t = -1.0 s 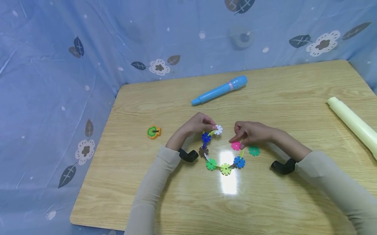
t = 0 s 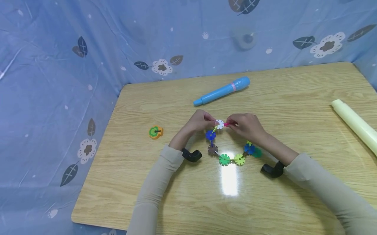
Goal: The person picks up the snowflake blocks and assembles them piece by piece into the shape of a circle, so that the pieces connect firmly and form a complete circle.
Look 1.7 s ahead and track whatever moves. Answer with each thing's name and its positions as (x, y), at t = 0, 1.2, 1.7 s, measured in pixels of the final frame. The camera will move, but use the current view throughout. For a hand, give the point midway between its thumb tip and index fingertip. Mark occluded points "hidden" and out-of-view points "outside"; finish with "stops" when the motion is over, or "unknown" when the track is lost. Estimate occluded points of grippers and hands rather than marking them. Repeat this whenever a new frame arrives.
curved chain of multicolored snowflake blocks: (224, 160) (224, 160) (220, 153)
pink snowflake block: (227, 124) (225, 122) (218, 119)
right hand: (229, 126) (227, 121) (258, 144)

